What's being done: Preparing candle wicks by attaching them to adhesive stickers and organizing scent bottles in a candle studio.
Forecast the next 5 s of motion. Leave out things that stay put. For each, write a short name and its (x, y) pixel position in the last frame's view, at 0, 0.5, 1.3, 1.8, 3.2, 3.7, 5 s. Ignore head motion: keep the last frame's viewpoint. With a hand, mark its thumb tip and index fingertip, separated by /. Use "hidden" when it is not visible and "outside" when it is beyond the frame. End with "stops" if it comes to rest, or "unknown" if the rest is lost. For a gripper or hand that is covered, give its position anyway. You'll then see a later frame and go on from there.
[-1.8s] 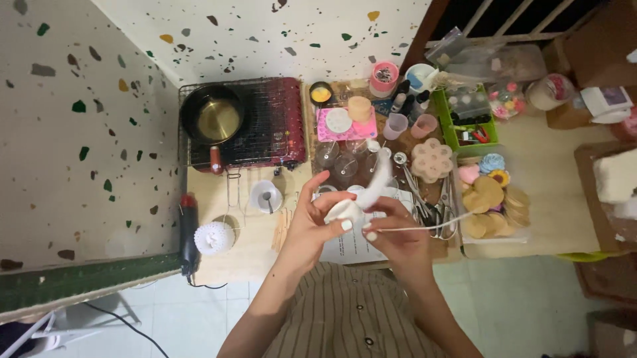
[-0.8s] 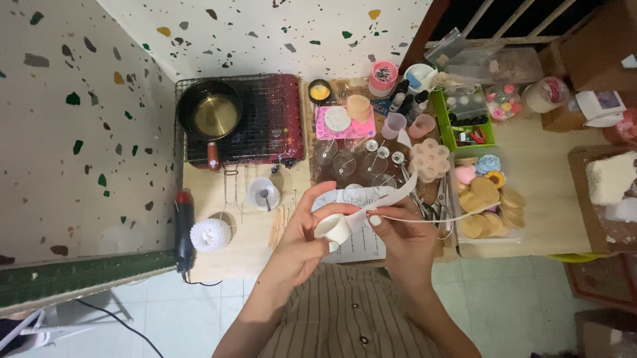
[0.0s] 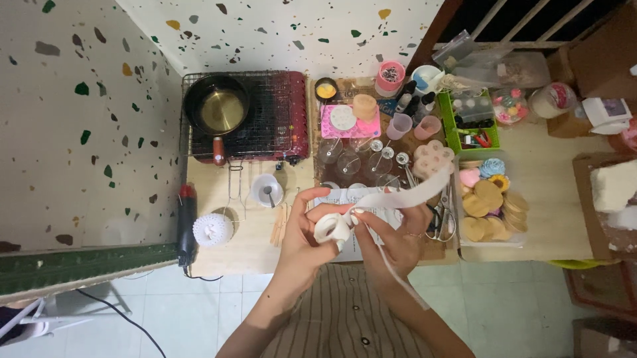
white sticker roll: (331, 230) (325, 224) (329, 249) (314, 241) (239, 266) hidden hidden
white candle wick: (390, 266) (372, 202) (386, 214) (382, 199) (354, 216) (353, 217) hidden
white backing paper strip: (408, 197) (356, 170) (369, 291) (350, 255) (268, 256) hidden hidden
left hand: (336, 246)/(329, 191) (329, 237)/(330, 184) (346, 222)/(352, 228) (330, 220)/(331, 229) (234, 239)/(246, 243) (273, 252)/(271, 255) (312, 214)/(304, 217)
right hand: (358, 223)/(360, 211) (364, 209)/(357, 205) (352, 229)/(349, 222) (363, 217)/(363, 210) (356, 222)/(357, 220) (354, 220)/(353, 218) (436, 232)/(436, 225)

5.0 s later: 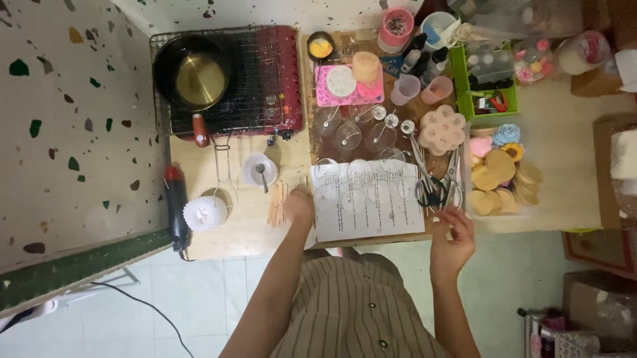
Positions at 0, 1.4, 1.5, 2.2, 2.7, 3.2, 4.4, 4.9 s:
white sticker roll: hidden (294, 223) (299, 212) (331, 243) (333, 256) (339, 261) (279, 223) (358, 262)
white candle wick: hidden hidden (532, 189) (446, 213) (455, 229) (449, 251) (400, 228) (444, 216)
white backing paper strip: hidden (375, 208) (358, 159) (394, 210) (412, 205) (423, 211) (330, 195) (386, 280)
left hand: (306, 193)/(299, 196) (271, 193)/(296, 192) (278, 201)/(291, 182) (328, 262)/(318, 196) (326, 276)/(326, 207) (335, 282)/(330, 216) (276, 233)/(273, 191) (380, 239)/(385, 240)
right hand: (440, 223)/(440, 215) (410, 171)/(408, 161) (454, 170)/(456, 161) (378, 230)/(377, 218) (381, 235)/(382, 226) (374, 239)/(379, 227) (408, 240)/(401, 233) (390, 240)/(388, 230)

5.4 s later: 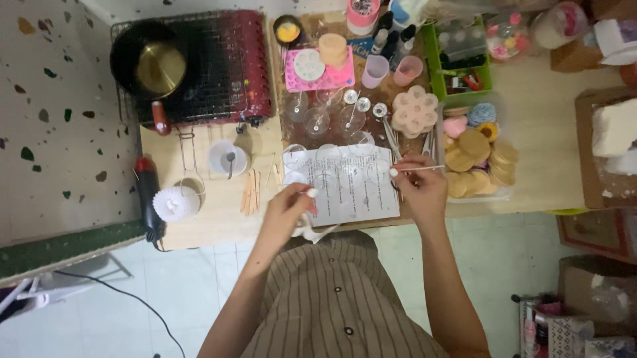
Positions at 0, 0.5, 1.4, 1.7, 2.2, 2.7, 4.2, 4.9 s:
white sticker roll: (302, 226) (233, 250) (236, 250) (237, 250) (240, 248) (248, 248) (248, 251) (290, 233)
white candle wick: (418, 168) (363, 170) (357, 168) (356, 169) (355, 170) (357, 169) hidden hidden
white candle wick: hidden hidden hidden hidden hidden hidden (272, 175) (376, 207)
white backing paper strip: (326, 232) (264, 247) (292, 256) (292, 253) (298, 262) (300, 258) (285, 287) (313, 280)
left hand: (312, 197)/(316, 193) (226, 222)/(234, 224) (231, 222)/(240, 226) (230, 222)/(239, 224) (234, 222)/(242, 224) (243, 222)/(249, 223) (271, 230)/(276, 233) (310, 211)/(302, 205)
right hand: (390, 175)/(392, 169) (359, 176)/(356, 173) (358, 175)/(356, 170) (358, 172)/(358, 169) (360, 174)/(355, 170) (357, 176)/(355, 173) (291, 181)/(271, 173) (323, 213)/(323, 207)

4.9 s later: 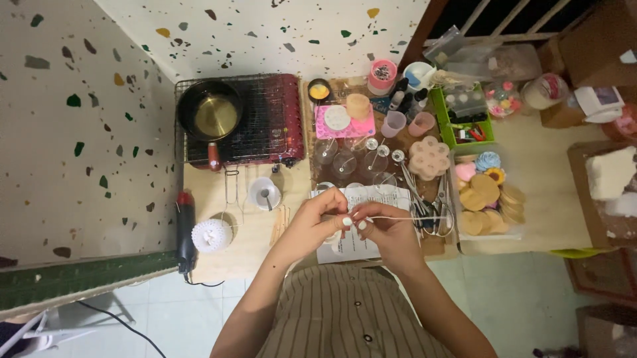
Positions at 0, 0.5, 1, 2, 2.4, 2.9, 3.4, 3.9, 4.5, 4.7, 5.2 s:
white sticker roll: (333, 237) (344, 234) (340, 204) (348, 221) (350, 228) (348, 237) (337, 228) (377, 254) (341, 252) (318, 258) (316, 264)
white candle wick: (403, 218) (410, 210) (417, 235) (446, 223) (430, 236) (398, 210) (394, 218) (446, 223) (445, 203) (408, 202) (399, 202)
white backing paper strip: (350, 283) (368, 278) (348, 169) (382, 163) (401, 162) (372, 152) (359, 187) (394, 276) (369, 262) (342, 258) (335, 249)
left hand: (351, 218)/(343, 214) (359, 216)/(353, 216) (345, 212)/(329, 173) (347, 241)/(345, 183) (352, 250)/(346, 193) (353, 259)/(347, 190) (334, 247)/(344, 192) (392, 228)/(393, 234) (343, 228)/(346, 231) (317, 233)/(321, 238) (314, 239)/(318, 247)
right hand: (358, 223)/(358, 219) (358, 219)/(360, 217) (378, 245)/(379, 240) (380, 215)/(383, 207) (377, 213)/(384, 206) (385, 219)/(379, 213) (402, 223)/(382, 209) (395, 234)/(395, 224) (427, 204)/(429, 201) (407, 202)/(407, 198) (399, 206)/(399, 202)

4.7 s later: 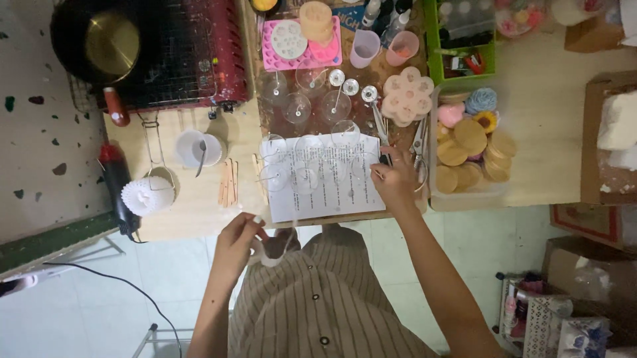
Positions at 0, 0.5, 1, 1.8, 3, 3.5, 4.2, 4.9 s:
white sticker roll: (256, 251) (254, 256) (252, 256) (267, 229) (345, 234) (323, 275) (310, 259) (310, 273)
black-handled scissors: (387, 151) hidden hidden (387, 151) (463, 251) (410, 261) (432, 261) (399, 189)
white backing paper strip: (286, 249) (279, 236) (266, 223) (297, 185) (366, 182) (352, 203) (339, 206) (322, 185)
left hand: (255, 222)/(263, 224) (252, 228)/(260, 233) (247, 229)/(258, 234) (258, 239)/(255, 213) (333, 225)/(354, 191) (318, 262)/(347, 209) (307, 250)/(330, 195) (320, 266)/(320, 190)
right hand: (375, 171)/(375, 167) (368, 172)/(367, 168) (368, 168)/(369, 166) (380, 162)/(378, 153) (461, 267)/(473, 238) (420, 301)/(407, 260) (429, 274)/(417, 248) (386, 205)/(392, 187)

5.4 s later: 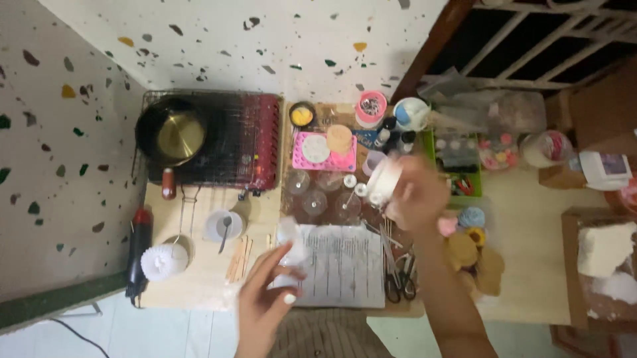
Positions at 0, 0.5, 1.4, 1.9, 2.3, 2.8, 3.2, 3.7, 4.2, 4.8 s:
white sticker roll: (383, 180) (374, 104) (365, 115) (365, 115) (365, 115) hidden hidden hidden hidden hidden
white backing paper strip: (292, 242) (294, 276) (295, 309) (283, 307) (285, 327) outside outside outside outside outside
flat wooden stick: hidden hidden hidden (266, 262) (265, 280) (398, 285) (378, 268) (371, 267) stops
right hand: (380, 194)/(384, 178) (383, 104)/(385, 100) (367, 316)/(365, 306) (361, 318)/(362, 307) (333, 318)/(330, 301) (393, 288)/(390, 286) (372, 272)/(371, 266) stops

